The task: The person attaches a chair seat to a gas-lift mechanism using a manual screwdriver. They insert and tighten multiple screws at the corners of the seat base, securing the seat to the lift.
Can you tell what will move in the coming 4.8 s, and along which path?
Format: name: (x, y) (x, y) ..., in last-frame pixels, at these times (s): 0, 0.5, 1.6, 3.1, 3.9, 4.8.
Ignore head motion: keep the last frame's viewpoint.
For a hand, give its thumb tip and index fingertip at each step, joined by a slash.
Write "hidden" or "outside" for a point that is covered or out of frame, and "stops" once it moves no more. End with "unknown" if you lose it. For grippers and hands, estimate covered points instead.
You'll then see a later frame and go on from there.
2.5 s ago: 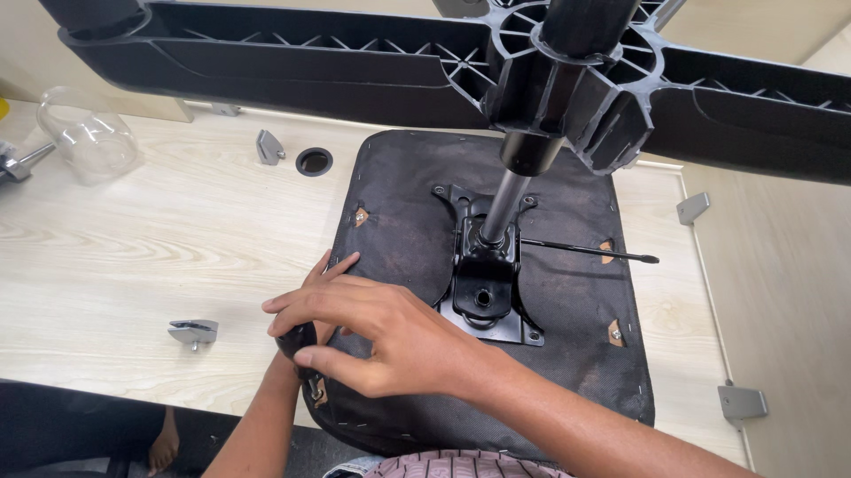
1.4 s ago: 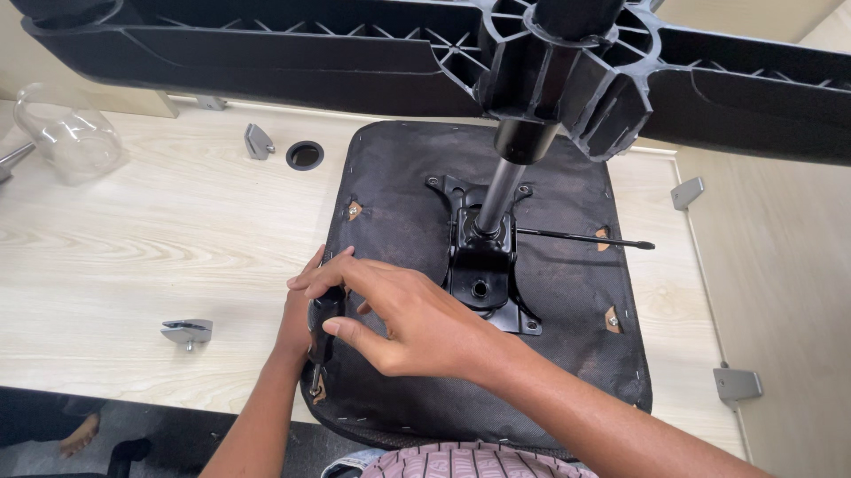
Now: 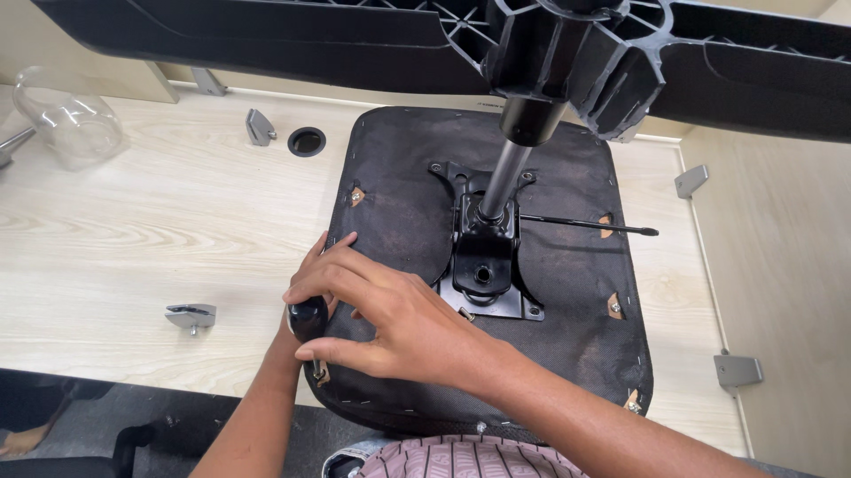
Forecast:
black-handled screwdriver: (310, 325) (313, 329) (317, 311) (417, 337) (443, 264) (461, 250)
left hand: (356, 271)/(361, 253) (353, 266)/(352, 246) (352, 263)/(351, 243) (356, 258)/(354, 237) (348, 258)/(345, 253) (318, 381)/(309, 371)
right hand: (304, 362)/(292, 299) (297, 359)/(292, 314) (299, 329)/(286, 291) (320, 387)/(329, 363) (409, 265)/(413, 255) (430, 251)/(433, 247)

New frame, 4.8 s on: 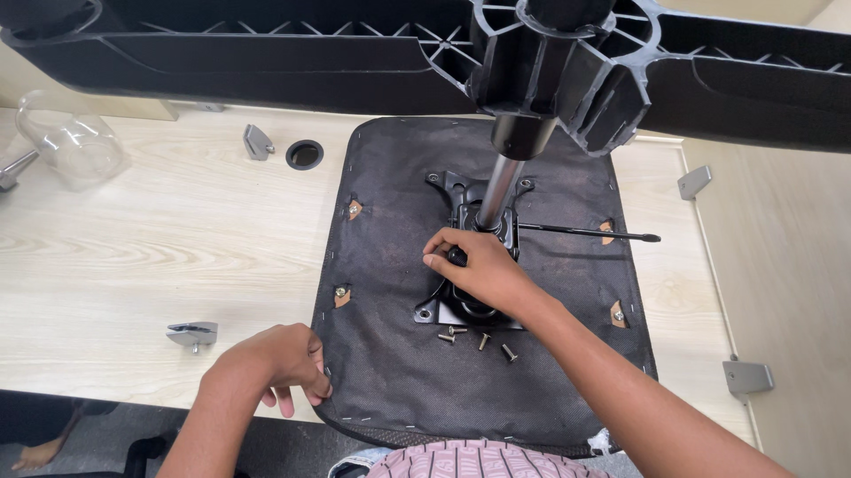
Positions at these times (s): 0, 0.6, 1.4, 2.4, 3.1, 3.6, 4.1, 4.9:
metal screw: (323, 394) (324, 391) (318, 396) hidden hidden (322, 397) (318, 394) (391, 359)
left hand: (318, 396)/(309, 386) (317, 396)/(309, 394) (331, 397)/(300, 403) (320, 397)/(302, 408) (322, 401)/(303, 415) (318, 387)/(305, 420) (329, 382)/(315, 405) (417, 336)/(408, 335)

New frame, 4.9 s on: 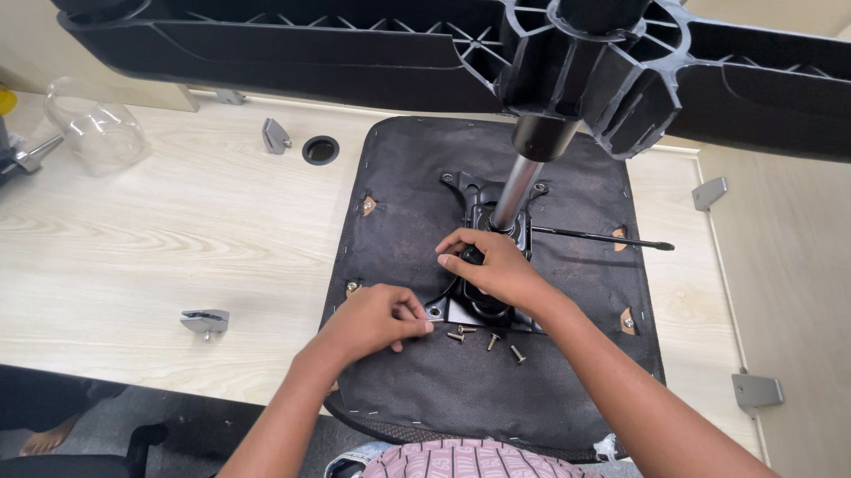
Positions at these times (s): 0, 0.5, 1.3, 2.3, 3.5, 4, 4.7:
black-handled screwdriver: (473, 259) (474, 260) (470, 244) (396, 224) (366, 229) (361, 229) (330, 239)
metal screw: (404, 349) (458, 326) (445, 324) stops
left hand: (427, 329)/(418, 328) (457, 320)/(454, 306) (354, 281)/(344, 249) (364, 293)/(362, 275) (350, 290)/(349, 280) (351, 292)/(348, 284) (352, 289)/(342, 282)
right hand: (440, 262)/(441, 253) (441, 264)/(442, 254) (451, 247)/(434, 222) (366, 232)/(366, 214) (346, 247)/(347, 201) (338, 247)/(338, 196) (327, 263)/(297, 207)

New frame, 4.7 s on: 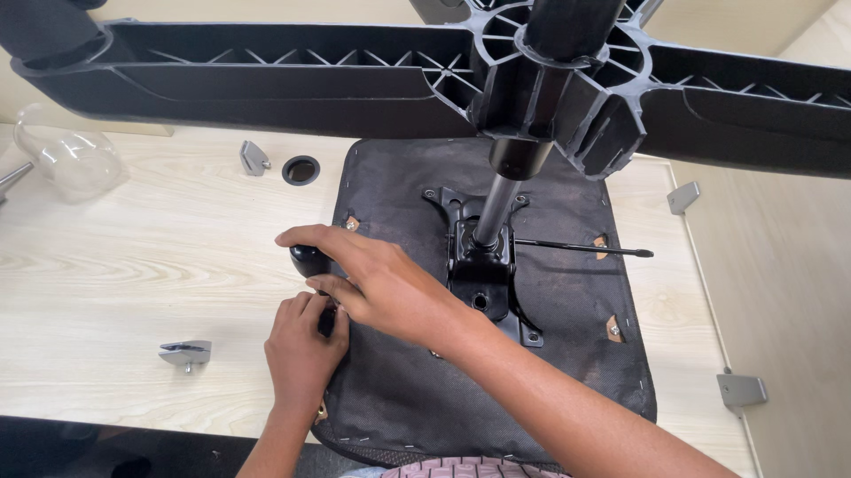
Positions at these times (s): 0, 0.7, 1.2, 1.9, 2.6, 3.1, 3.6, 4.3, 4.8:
black-handled screwdriver: (312, 266) (331, 257) (325, 264) (325, 268) (332, 258) (339, 253) (329, 263) (351, 251) (348, 252)
right hand: (310, 290)/(278, 235) (318, 270)/(307, 230) (324, 278)/(296, 240) (323, 279)/(294, 251) (318, 273)/(323, 240) (323, 266)/(334, 227) (315, 285)/(311, 245) (341, 255)/(341, 212) (352, 251)/(340, 213)

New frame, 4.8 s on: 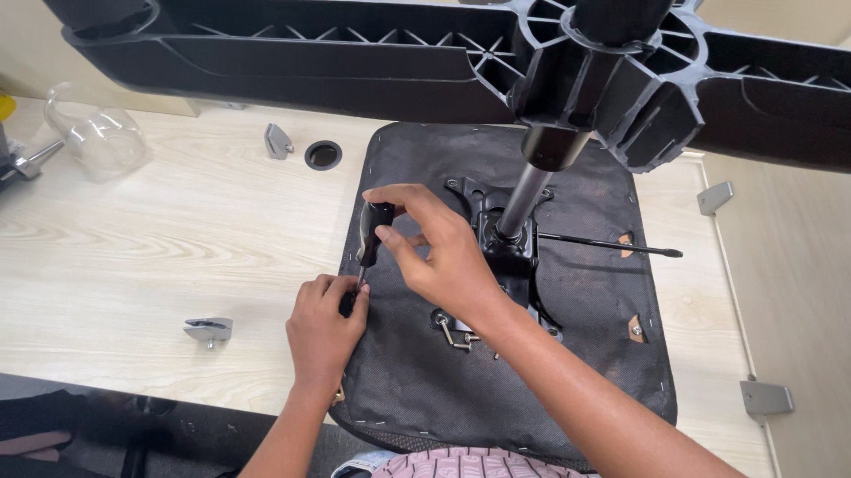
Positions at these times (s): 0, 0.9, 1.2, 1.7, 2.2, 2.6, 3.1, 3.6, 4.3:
black-handled screwdriver: (374, 235) (372, 240) (362, 243) (355, 240) (351, 251) (351, 244) (364, 242) (347, 245) (356, 245)
left hand: (364, 288)/(356, 286) (365, 288)/(358, 286) (366, 287)/(356, 286) (366, 287)/(354, 289) (362, 289)/(348, 281) (361, 288)/(349, 288) (364, 289)/(351, 289) (366, 288)/(350, 294) (325, 301)/(330, 273)
right hand: (377, 234)/(367, 195) (356, 243)/(369, 205) (362, 238)/(350, 210) (359, 244)/(343, 228) (329, 265)/(352, 232) (345, 259)/(348, 227) (341, 253)/(359, 236) (349, 242)/(334, 218) (333, 253)/(370, 229)

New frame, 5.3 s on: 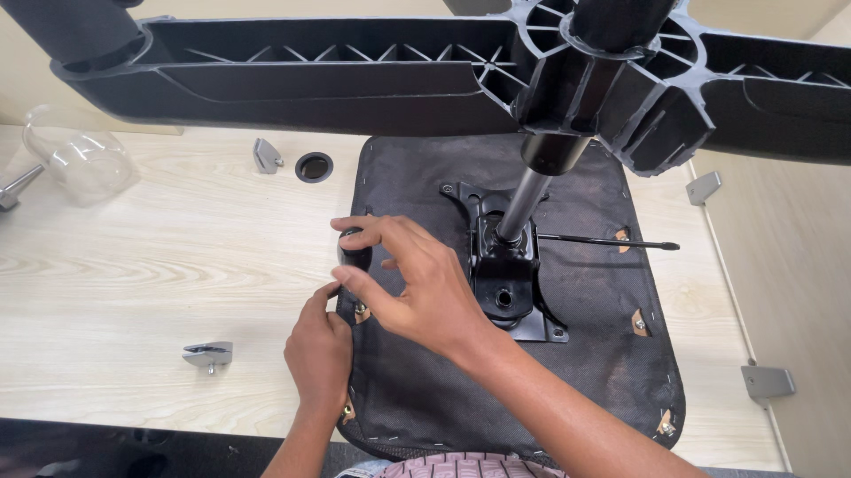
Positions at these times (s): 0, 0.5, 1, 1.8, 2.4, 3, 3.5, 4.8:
black-handled screwdriver: (355, 256) (352, 261) (350, 267) (354, 263) (355, 258) (356, 261) (357, 265) (392, 241)
left hand: (328, 317)/(332, 288) (328, 318)/(333, 288) (329, 318)/(332, 291) (328, 318)/(334, 289) (327, 316)/(332, 286) (326, 319)/(332, 290) (336, 310)/(339, 283) (364, 270)/(379, 287)
right hand: (343, 273)/(352, 249) (341, 270)/(341, 239) (338, 277)/(335, 251) (338, 272)/(345, 241) (358, 259)/(349, 233) (340, 267)/(346, 242) (346, 266)/(344, 238) (396, 240)/(403, 206)

